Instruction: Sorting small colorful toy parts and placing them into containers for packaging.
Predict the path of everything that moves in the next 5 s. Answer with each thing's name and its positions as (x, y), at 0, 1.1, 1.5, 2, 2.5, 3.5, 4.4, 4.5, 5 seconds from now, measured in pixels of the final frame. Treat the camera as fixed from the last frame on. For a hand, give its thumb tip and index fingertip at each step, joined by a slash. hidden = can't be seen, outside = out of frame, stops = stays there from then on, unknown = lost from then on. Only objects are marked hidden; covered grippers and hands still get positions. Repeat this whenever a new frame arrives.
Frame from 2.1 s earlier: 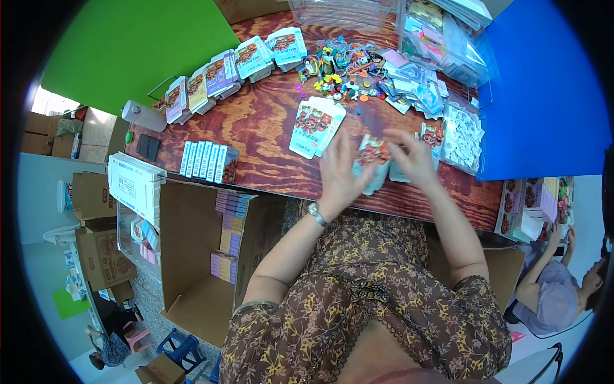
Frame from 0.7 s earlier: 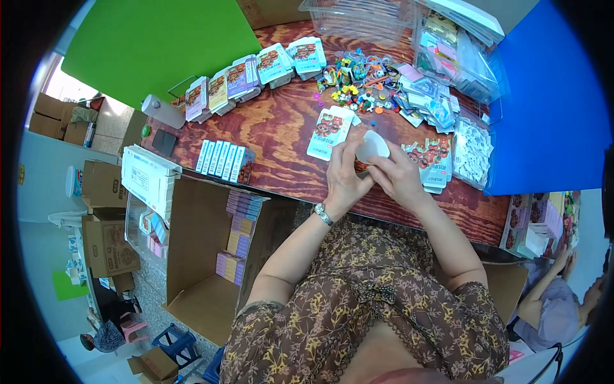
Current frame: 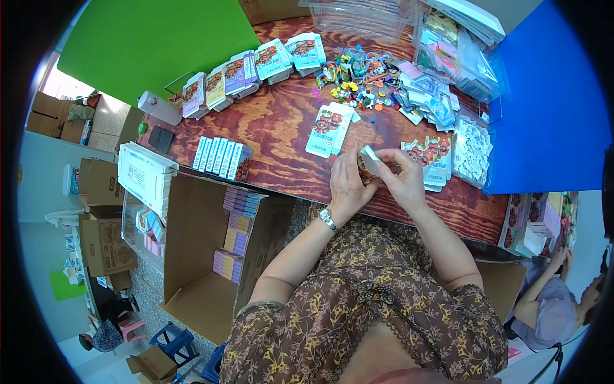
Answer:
teal printed carton: (329, 130) (329, 130) (336, 121) (339, 142) (354, 160) (351, 167) (352, 165) (361, 161) (349, 137)
left hand: (373, 177)/(357, 144) (373, 175)/(352, 143) (345, 136)/(317, 110) (347, 159)/(312, 128) (357, 177)/(343, 152) (360, 179)/(338, 147) (356, 176)/(337, 138) (360, 174)/(343, 132) (370, 156)/(339, 109)
right hand: (376, 163)/(375, 155) (376, 166)/(373, 152) (380, 161)/(379, 140) (363, 164)/(359, 144) (359, 178)/(357, 169) (358, 164)/(358, 154) (364, 171)/(362, 154) (370, 158)/(369, 144) (365, 136)/(359, 127)

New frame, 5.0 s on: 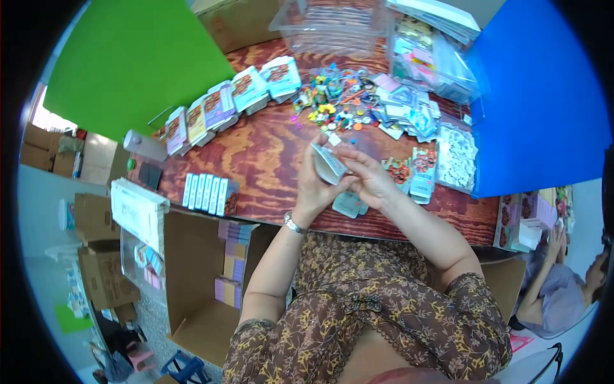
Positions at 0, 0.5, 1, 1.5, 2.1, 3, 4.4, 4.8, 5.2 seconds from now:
blue sleeved card: hidden (411, 117) (356, 127) (332, 146) (330, 165) hidden hidden hidden hidden
small trinket with dark loop: hidden hidden hidden hidden hidden hidden (374, 89) (379, 79) (351, 111)
left hand: (352, 179)/(316, 136) (344, 173)/(319, 153) (350, 166)/(318, 146) (348, 171)/(316, 150) (346, 177)/(313, 154) (341, 175)/(324, 153) (344, 178)/(323, 161) (345, 175)/(316, 151) (346, 175)/(319, 156)
right hand: (345, 159)/(338, 150) (415, 127)/(413, 105) (380, 121)/(377, 114) (355, 137)/(351, 129) (338, 153)/(332, 145) (395, 87)/(388, 83) (373, 91)/(373, 84) (376, 79)/(378, 76) (363, 106)/(358, 100)

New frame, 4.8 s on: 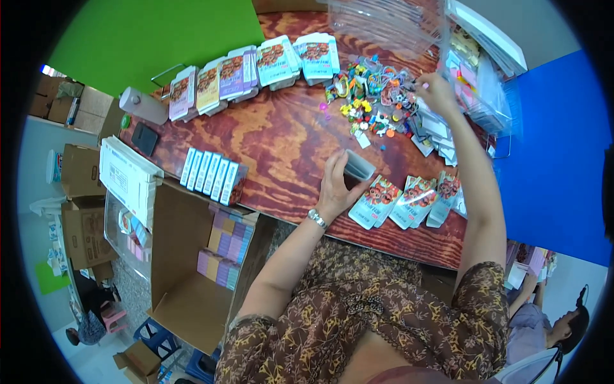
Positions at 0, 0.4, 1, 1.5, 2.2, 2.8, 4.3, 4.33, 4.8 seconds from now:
teal printed carton: (358, 168) (356, 164) (353, 163) (352, 163) (342, 160) (337, 162) (327, 202) stops
small trinket with dark loop: (419, 87) (392, 120) (374, 143) (350, 156) hidden hidden hidden hidden hidden
left hand: (364, 182)/(344, 154) (366, 182)/(346, 159) (366, 180)/(339, 149) (368, 179)/(338, 146) (354, 175)/(331, 144) (349, 177)/(327, 147) (309, 178)/(320, 183) (308, 179)/(320, 185) (308, 184)/(315, 187)
right hand: (416, 87)/(419, 84) (406, 119)/(401, 110) (388, 146)/(378, 129) (365, 158)/(354, 144) (479, 175)/(481, 171) (488, 120)/(489, 116) (451, 61)/(447, 49) (451, 60)/(447, 49) (467, 54)/(457, 45)

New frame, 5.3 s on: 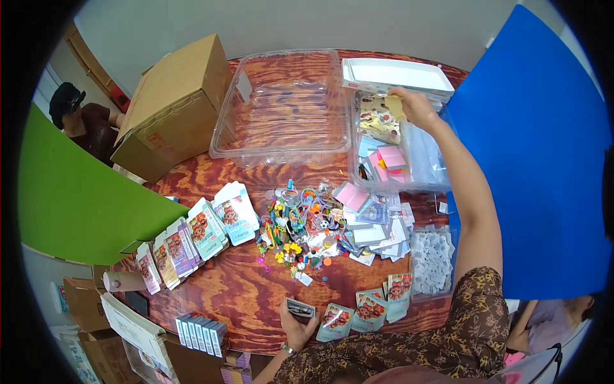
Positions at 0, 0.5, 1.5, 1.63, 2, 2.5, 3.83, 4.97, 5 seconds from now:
teal printed carton: (300, 310) (296, 295) (291, 292) (293, 293) (293, 294) (293, 293) (304, 298) (304, 306) (304, 305)
bunch of yellow stickers: (395, 107) (451, 225) (431, 250) stops
left hand: (317, 315)/(287, 298) (314, 303)/(282, 285) (310, 300)/(279, 285) (310, 300)/(280, 285) (311, 301)/(280, 286) (311, 301)/(284, 287) (322, 301)/(285, 292) (307, 314)/(291, 310) (306, 315)/(291, 309)
right hand: (402, 102)/(389, 93) (459, 222)/(449, 212) (444, 270)/(444, 263) (444, 269)/(442, 260) (444, 266)/(445, 260) (432, 274)/(430, 268) (308, 304)/(304, 300) (318, 310)/(308, 305) (318, 309)/(307, 305)

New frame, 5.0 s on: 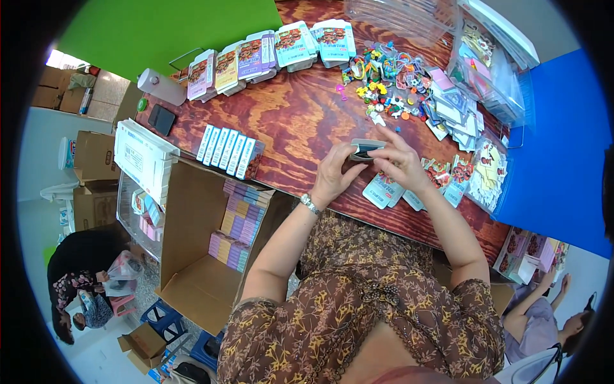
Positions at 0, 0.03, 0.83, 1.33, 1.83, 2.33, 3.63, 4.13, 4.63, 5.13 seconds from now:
teal printed carton: (385, 188) (385, 188) (385, 188) (385, 188) (385, 188) (385, 188) (382, 184) (363, 169) (373, 164) (373, 168)
teal printed carton: (366, 150) (367, 149) (362, 152) (362, 151) (362, 152) (358, 153) (263, 157) (257, 160) stops
left hand: (361, 166)/(352, 147) (361, 165)/(354, 147) (355, 159)/(353, 148) (355, 157)/(350, 145) (354, 158)/(353, 145) (355, 160)/(358, 152) (273, 158)/(265, 133) (380, 207)/(364, 133) (386, 183)/(369, 142) (379, 188)/(365, 150)
right hand: (378, 161)/(373, 149) (379, 161)/(372, 149) (379, 149)/(371, 140) (374, 151)/(366, 143) (376, 161)/(364, 152) (381, 162)/(367, 150) (384, 187)/(379, 176) (375, 156)/(369, 152) (441, 117)/(445, 108) (447, 130)/(447, 129)

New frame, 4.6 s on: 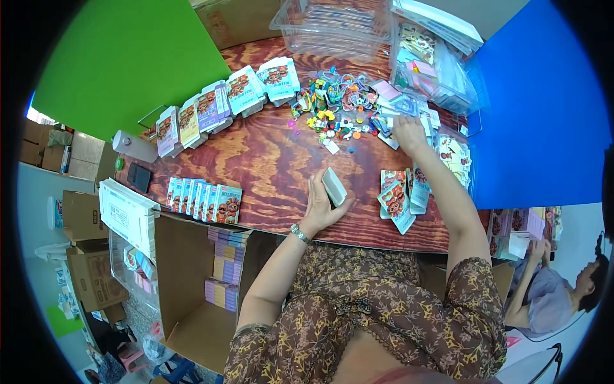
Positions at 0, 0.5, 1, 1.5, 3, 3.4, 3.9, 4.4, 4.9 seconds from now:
teal printed carton: (334, 188) (334, 192) (326, 184) (331, 190) (332, 181) (325, 180) stops
pale sleeved card: (393, 123) (401, 127) (340, 174) (338, 185) hidden hidden hidden hidden hidden
left hand: (352, 203)/(326, 168) (347, 209)/(325, 176) (350, 193)/(322, 171) (347, 198)/(318, 171) (346, 194)/(314, 166) (337, 191)/(306, 166) stops
right hand: (395, 127)/(396, 117) (402, 137)/(402, 136) (357, 169)/(352, 160) (344, 170)/(334, 158) (357, 171)/(351, 159) (454, 145)/(456, 139) (456, 149)/(455, 148) (460, 151)/(463, 154) (436, 183)/(439, 176)

